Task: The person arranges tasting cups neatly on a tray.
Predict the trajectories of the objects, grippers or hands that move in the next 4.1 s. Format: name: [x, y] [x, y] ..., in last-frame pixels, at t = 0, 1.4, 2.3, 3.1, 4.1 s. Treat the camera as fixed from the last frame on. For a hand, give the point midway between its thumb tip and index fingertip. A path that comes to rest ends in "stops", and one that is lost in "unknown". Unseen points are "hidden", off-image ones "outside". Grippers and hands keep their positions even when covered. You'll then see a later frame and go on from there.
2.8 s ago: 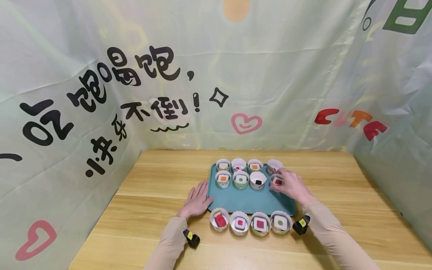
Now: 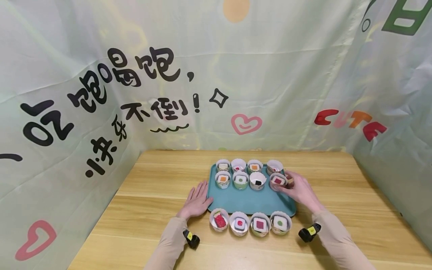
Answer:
right hand: [284, 182] [291, 192] unknown

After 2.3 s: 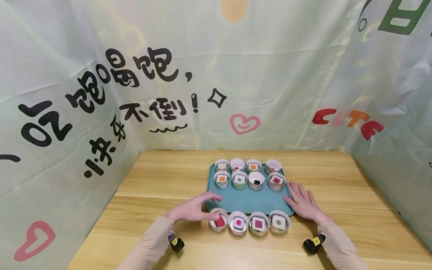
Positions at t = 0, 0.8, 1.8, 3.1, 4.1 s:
paper cup with red-topped sushi piece: [218, 220] [218, 220] [217, 219] [215, 207] [217, 197]
left hand: [224, 209] [226, 224] [225, 224] [222, 205] [222, 192]

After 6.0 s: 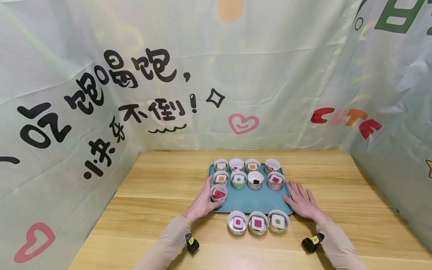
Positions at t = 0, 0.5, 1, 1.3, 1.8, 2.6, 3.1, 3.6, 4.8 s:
left hand: [222, 189] [222, 188] [222, 188] [222, 188] [221, 190] [222, 188] [233, 201] [240, 215] [246, 226]

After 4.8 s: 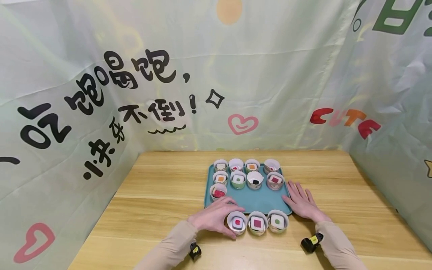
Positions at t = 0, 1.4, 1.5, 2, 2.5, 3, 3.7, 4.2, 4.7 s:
paper cup with pink-dot sushi piece: [237, 223] [232, 204] [232, 202] [235, 192] stops
left hand: [245, 226] [240, 203] [240, 200] [241, 189] stops

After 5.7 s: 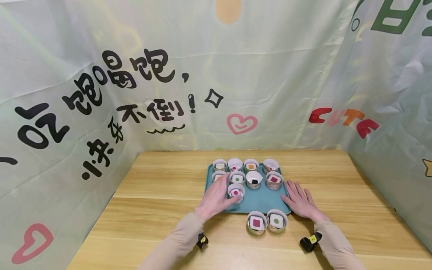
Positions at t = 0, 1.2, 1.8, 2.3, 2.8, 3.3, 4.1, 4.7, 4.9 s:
left hand: [237, 184] [207, 184] stops
right hand: [288, 190] [288, 190] [288, 190] [288, 190] [290, 178] [261, 200] [252, 230] [255, 232] [257, 232]

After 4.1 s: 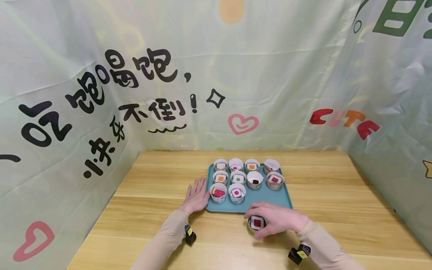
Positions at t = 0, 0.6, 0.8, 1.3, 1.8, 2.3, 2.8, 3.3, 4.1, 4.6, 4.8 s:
paper cup with maroon-square sushi piece: [257, 223] [256, 223] [256, 223] [255, 223] [255, 219] [258, 210] [260, 199] [259, 196] stops
right hand: [253, 230] [256, 231] [258, 232] [256, 231] [255, 224] [257, 214] [259, 200] [258, 197] stops

